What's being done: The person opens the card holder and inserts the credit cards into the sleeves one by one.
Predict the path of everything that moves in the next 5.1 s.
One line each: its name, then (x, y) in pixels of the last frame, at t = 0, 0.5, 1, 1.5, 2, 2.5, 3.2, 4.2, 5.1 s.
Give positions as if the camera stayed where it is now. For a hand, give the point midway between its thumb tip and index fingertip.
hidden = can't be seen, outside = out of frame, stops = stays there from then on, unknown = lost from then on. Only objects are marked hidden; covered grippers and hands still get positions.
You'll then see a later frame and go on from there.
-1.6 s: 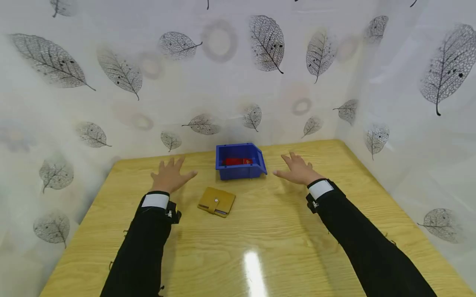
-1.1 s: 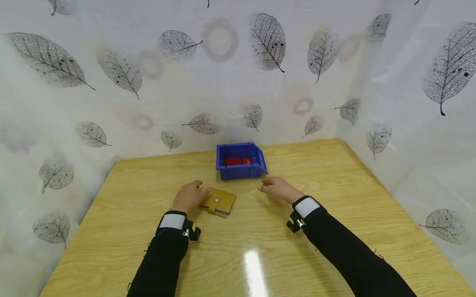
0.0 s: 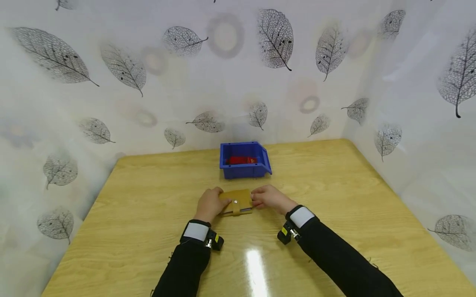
mustard yellow card holder: (237, 202) (248, 205) (257, 210) (262, 211) (258, 205) (256, 205) (262, 209) (264, 201) (257, 210)
left hand: (226, 196) (236, 207) (250, 218) (256, 212) (260, 217) (259, 217) (258, 216) (271, 210) (245, 196)
right hand: (251, 195) (257, 194) (256, 196) (261, 204) (263, 211) (264, 210) (288, 202) (274, 211) (275, 206)

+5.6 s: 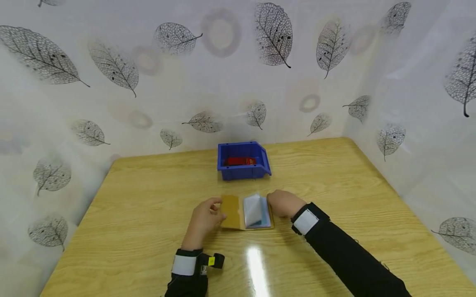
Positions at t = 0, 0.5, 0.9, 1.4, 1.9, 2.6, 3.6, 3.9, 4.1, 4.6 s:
left hand: (224, 209) (228, 208) (258, 200) (261, 204) (256, 201) (223, 213) (259, 207) (259, 207) (259, 206) (250, 200)

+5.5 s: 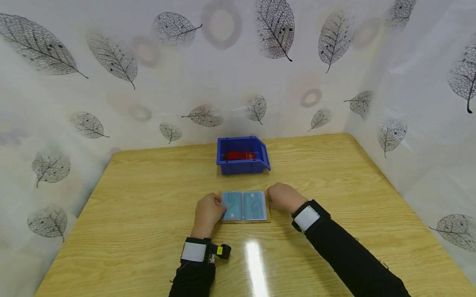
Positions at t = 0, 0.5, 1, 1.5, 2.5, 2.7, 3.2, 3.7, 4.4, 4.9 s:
left hand: (223, 204) (256, 199) (261, 202) (249, 197) (226, 200) (235, 203) (235, 207) stops
right hand: (273, 202) (273, 203) (274, 203) (274, 204) (273, 204) (274, 204) (267, 166) (247, 157) (250, 160) (251, 160)

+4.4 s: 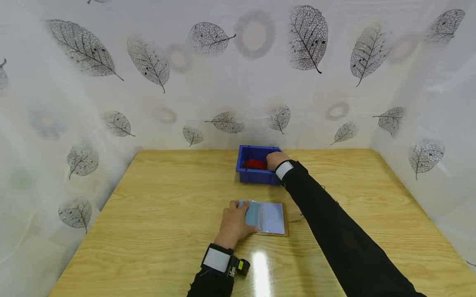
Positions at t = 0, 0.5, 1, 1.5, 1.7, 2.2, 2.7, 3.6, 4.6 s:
red VIP credit card: hidden hidden hidden (266, 164) (269, 158) (273, 187) (270, 202) (255, 213) (258, 214)
left hand: (253, 216) (252, 216) (252, 216) (253, 215) (253, 215) (258, 190) (263, 197) (250, 207) (252, 209)
right hand: (270, 168) (271, 169) (270, 167) (267, 161) (274, 153) (280, 176) (276, 189) (279, 219) (278, 218)

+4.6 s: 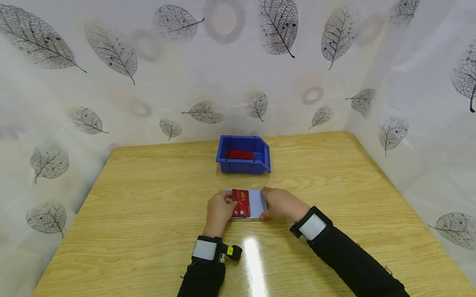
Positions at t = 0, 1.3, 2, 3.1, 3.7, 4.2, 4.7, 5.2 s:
mustard yellow card holder: (249, 205) (246, 206) (246, 202) stops
red VIP credit card: (240, 203) (254, 204) (255, 200) (230, 199) hidden hidden hidden hidden
left hand: (234, 198) (250, 200) (236, 197) (232, 200) stops
right hand: (260, 205) (262, 205) (259, 201) (231, 194) (232, 170) (245, 155) (245, 159) (245, 155)

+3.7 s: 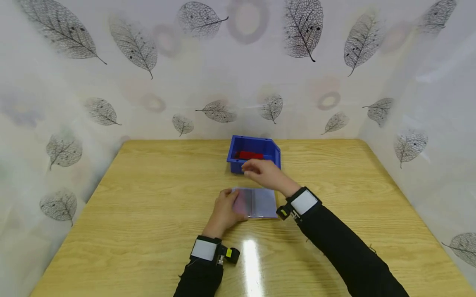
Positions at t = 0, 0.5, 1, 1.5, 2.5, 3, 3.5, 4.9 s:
red VIP credit card: (251, 155) (251, 155) (249, 156) (249, 156) (263, 173) (263, 201) (262, 203) (258, 201)
right hand: (244, 172) (257, 157) (256, 161) (257, 156) (270, 174) (267, 197) (265, 198) (260, 196)

